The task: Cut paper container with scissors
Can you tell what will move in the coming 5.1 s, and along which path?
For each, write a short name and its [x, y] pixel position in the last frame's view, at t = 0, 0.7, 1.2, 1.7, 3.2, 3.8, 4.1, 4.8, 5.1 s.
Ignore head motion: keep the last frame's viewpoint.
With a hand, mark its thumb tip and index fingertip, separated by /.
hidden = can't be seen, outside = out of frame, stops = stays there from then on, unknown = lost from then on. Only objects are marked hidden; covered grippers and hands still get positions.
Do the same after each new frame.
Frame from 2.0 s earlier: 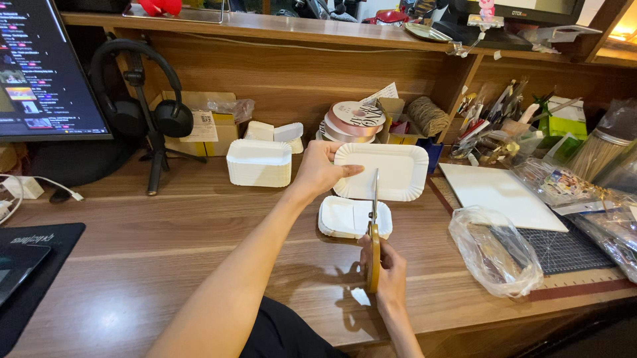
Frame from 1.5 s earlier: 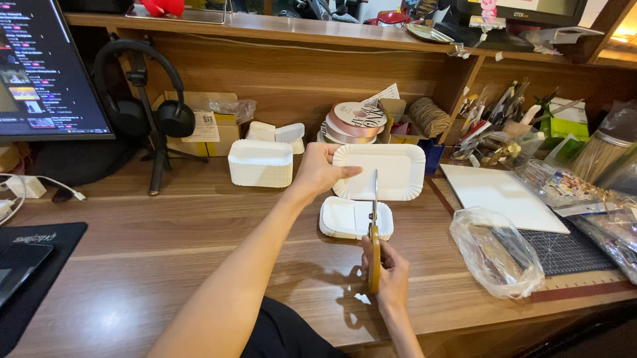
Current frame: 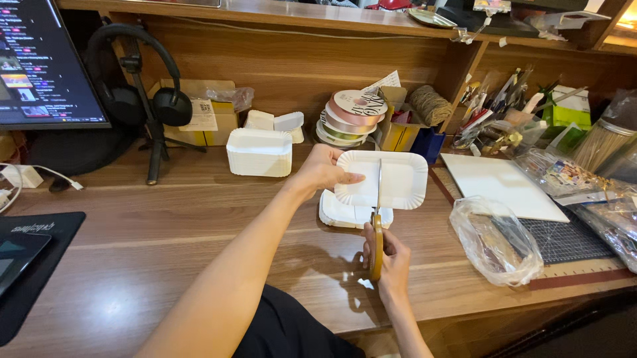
gold-handled scissors: [376, 225] [377, 222] [378, 223] [386, 223] [385, 216] [429, 224] [414, 220] [408, 218] [427, 199]
white paper tray: [381, 180] [379, 184] [380, 191] [356, 205] [363, 207] [365, 206] [365, 208] [363, 208] [354, 207]
left hand: [364, 181]/[355, 175] [366, 186]/[346, 181] [365, 192]/[353, 186] [344, 191]/[328, 168] [343, 225]/[341, 188] [376, 235]/[372, 214] [369, 225]/[369, 212] [365, 224]/[366, 207] [359, 210]/[357, 181]
right hand: [367, 225]/[361, 240] [368, 227]/[362, 238] [370, 224]/[360, 238] [377, 228]/[371, 234] [378, 234]/[385, 222] [412, 236]/[418, 228] [402, 232]/[405, 226] [400, 236]/[405, 229] [425, 221]/[432, 215]

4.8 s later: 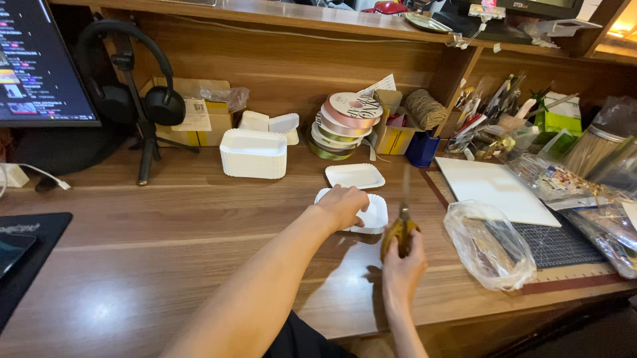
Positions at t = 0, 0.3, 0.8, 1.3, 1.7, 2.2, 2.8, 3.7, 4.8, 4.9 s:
gold-handled scissors: [403, 221] [422, 202] [419, 206] [415, 208] [413, 208] [412, 207] [412, 213] [372, 240] [369, 223] [370, 220]
white paper tray: [355, 176] [355, 176] [355, 176] [355, 176] [357, 177] [359, 167] [391, 157] [359, 132] [370, 148] [374, 155]
left hand: [360, 227]/[362, 209] [354, 212]/[353, 184] [363, 235]/[369, 200] [353, 181]/[345, 162] [347, 195]/[340, 165] [356, 178]/[344, 150] [377, 159]/[375, 162] [351, 168]/[330, 132] [349, 180]/[344, 123] [349, 182]/[349, 126]
right hand: [395, 239]/[401, 232] [420, 224]/[427, 218] [419, 225]/[433, 212] [418, 226]/[430, 212] [416, 226]/[428, 211] [417, 226]/[428, 211] [414, 230]/[428, 216] [373, 249]/[365, 246] [367, 230]/[349, 228] [367, 229]/[350, 228]

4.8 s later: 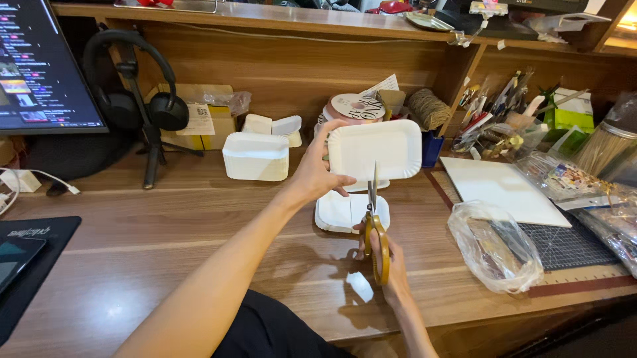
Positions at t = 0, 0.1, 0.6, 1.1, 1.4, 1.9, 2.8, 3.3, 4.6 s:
white paper tray: [374, 150] [378, 157] [379, 162] [382, 164] [382, 163] [381, 163] [385, 169] [384, 172] [379, 193]
left hand: [354, 182]/[348, 126] [354, 185]/[353, 129] [353, 174]/[355, 134] [355, 174]/[361, 134] [354, 175]/[361, 136] [355, 175]/[364, 132] [360, 184]/[365, 133] [360, 187]/[364, 138] [356, 209]/[354, 173]
right hand: [372, 232]/[355, 230] [372, 231]/[355, 229] [373, 231]/[355, 228] [372, 229]/[358, 238] [371, 229]/[360, 244] [371, 229]/[363, 246] [373, 231]/[361, 241] stops

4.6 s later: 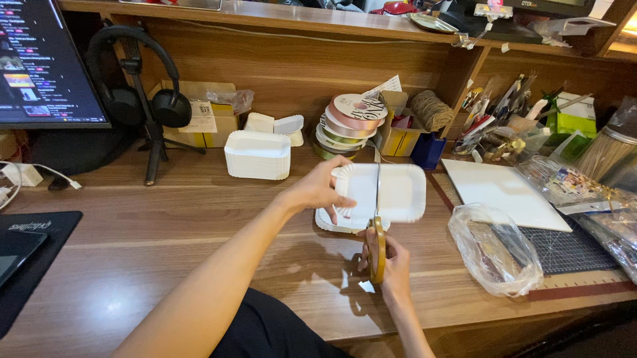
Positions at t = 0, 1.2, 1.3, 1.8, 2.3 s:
gold-handled scissors: [377, 225] [418, 229] [416, 227] [403, 222] [395, 219]
white paper tray: [378, 193] [358, 212] stops
left hand: [356, 208]/[355, 172] [333, 229]/[337, 185] [333, 228]/[337, 185] [336, 229]/[336, 188] [339, 229]/[336, 193]
right hand: [370, 230]/[358, 239] [404, 227]/[400, 232] [401, 226]/[394, 233] [389, 225]/[388, 236] [382, 229]/[387, 236]

